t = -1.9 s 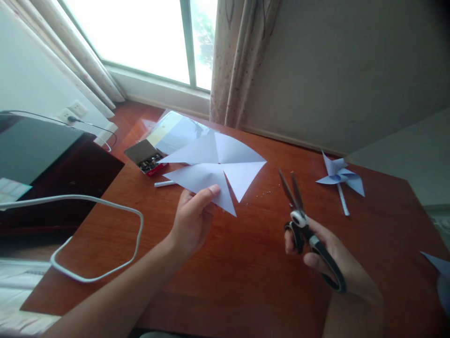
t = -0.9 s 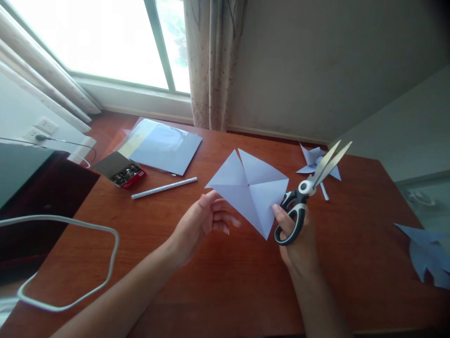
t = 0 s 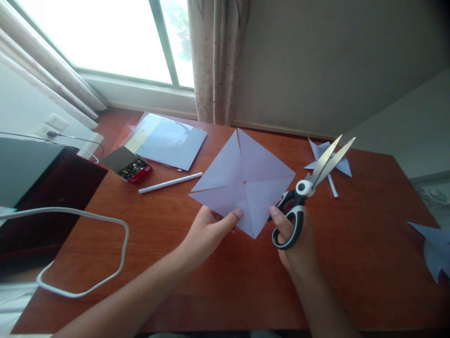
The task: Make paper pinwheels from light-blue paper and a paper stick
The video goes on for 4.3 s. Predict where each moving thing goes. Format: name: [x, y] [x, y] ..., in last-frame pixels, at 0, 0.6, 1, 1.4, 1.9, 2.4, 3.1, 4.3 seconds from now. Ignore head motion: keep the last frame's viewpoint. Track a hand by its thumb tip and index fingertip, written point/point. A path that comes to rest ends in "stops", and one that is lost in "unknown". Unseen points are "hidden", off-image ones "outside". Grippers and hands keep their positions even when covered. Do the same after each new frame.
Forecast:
light-blue paper square with diagonal slits: [245, 182] [226, 168] [191, 151] [193, 152] stops
black and white scissors: [302, 192] [288, 191] [251, 209] [241, 217] stops
left hand: [248, 210]/[240, 213] [230, 195]/[226, 206] [204, 178]/[206, 193] [205, 179]/[207, 194] [208, 181]/[211, 197] stops
right hand: [270, 206]/[277, 203] [271, 207]/[269, 216] [245, 233]/[251, 228] [236, 244]/[245, 235] [242, 242]/[245, 241] stops

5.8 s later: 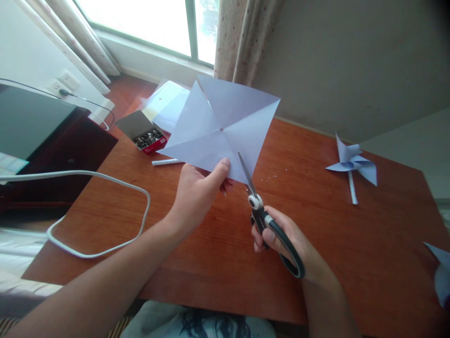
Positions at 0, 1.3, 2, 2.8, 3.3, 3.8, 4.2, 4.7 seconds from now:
light-blue paper square with diagonal slits: [221, 130] [220, 128] [221, 129] [221, 129] [219, 133] [221, 133] [225, 139] [234, 142]
left hand: [230, 162]/[231, 179] [229, 161]/[231, 178] [228, 161]/[230, 178] [229, 161]/[229, 179] [229, 161]/[228, 177] [229, 161]/[228, 177] [233, 165]/[232, 181] [241, 170]/[237, 183]

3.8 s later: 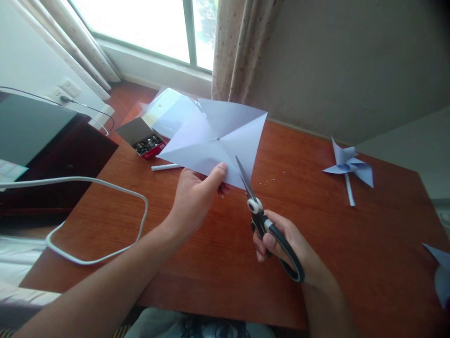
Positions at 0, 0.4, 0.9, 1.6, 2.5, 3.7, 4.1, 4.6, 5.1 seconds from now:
light-blue paper square with diagonal slits: [219, 139] [223, 145] [231, 147] [232, 148] [232, 146] stops
left hand: [227, 166]/[226, 181] [231, 169]/[231, 186] [239, 174]/[235, 187] [240, 177]/[237, 190] [239, 175]/[237, 188] [239, 176]/[236, 192] [239, 175]/[235, 191] [239, 176]/[235, 189] [229, 168]/[230, 167]
right hand: [260, 239]/[259, 235] [261, 237]/[259, 234] [261, 234]/[259, 234] [260, 232]/[259, 232] [258, 233]/[258, 232] [257, 233]/[260, 232] [255, 234]/[261, 232] [250, 235]/[263, 232] [248, 234]/[262, 233]

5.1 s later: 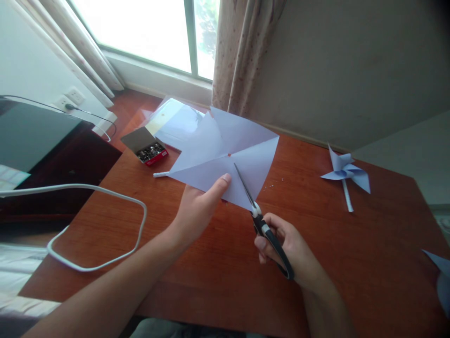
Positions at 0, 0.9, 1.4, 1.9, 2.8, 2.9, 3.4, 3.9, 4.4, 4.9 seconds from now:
light-blue paper square with diagonal slits: [229, 154] [239, 163] [241, 168] [239, 168] [239, 168] [239, 167] [241, 164] [251, 157] [246, 199] [256, 197]
black and white scissors: [258, 215] [260, 215] [261, 212] [260, 212] [260, 211] [260, 211] [261, 216] [289, 231] [337, 197] [316, 201]
left hand: [229, 175]/[230, 174] [239, 183]/[240, 174] [242, 189]/[242, 185] [241, 187]/[241, 184] [241, 187]/[239, 186] [241, 187]/[239, 185] [239, 184]/[238, 181] [230, 178]/[229, 181] [239, 191]/[242, 190] [231, 175]/[244, 179]
right hand: [248, 241]/[262, 240] [262, 241]/[259, 239] [259, 237]/[258, 237] [254, 237]/[257, 234] [254, 237]/[258, 235] [253, 237]/[258, 235] [263, 242]/[256, 237] [306, 269]/[284, 245] [313, 216]/[305, 208] [282, 214]/[287, 207]

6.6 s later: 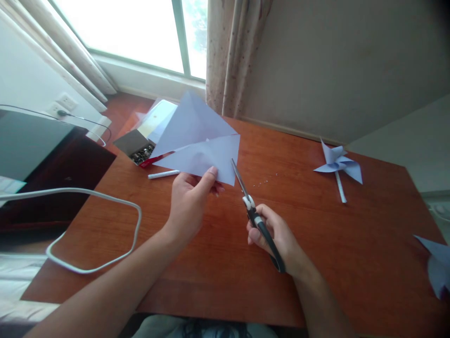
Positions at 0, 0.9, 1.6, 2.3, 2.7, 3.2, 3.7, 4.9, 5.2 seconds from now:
light-blue paper square with diagonal slits: [206, 140] [197, 135] [213, 143] stops
left hand: [219, 170]/[218, 178] [213, 167]/[213, 174] [224, 175]/[225, 189] stops

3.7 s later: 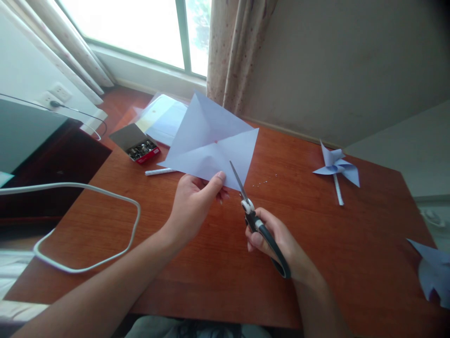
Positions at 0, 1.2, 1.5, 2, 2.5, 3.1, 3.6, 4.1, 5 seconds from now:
light-blue paper square with diagonal slits: [216, 142] [215, 141] [215, 141] [216, 141] [216, 141] [215, 140] [215, 140] [217, 143] [224, 156]
left hand: [225, 176]/[226, 190] [225, 174]/[226, 189] [225, 174]/[226, 188] [225, 175]/[226, 188] [225, 174]/[226, 188] [225, 175]/[226, 190] [225, 175]/[225, 189] [227, 177]/[227, 191] [241, 188]/[236, 199]
right hand: [247, 236]/[251, 231] [247, 236]/[252, 231] [245, 236]/[253, 231] [244, 238]/[256, 232] [244, 238]/[257, 232] [244, 236]/[258, 232] [243, 237]/[256, 233] [253, 237]/[253, 231] [256, 232]/[252, 231]

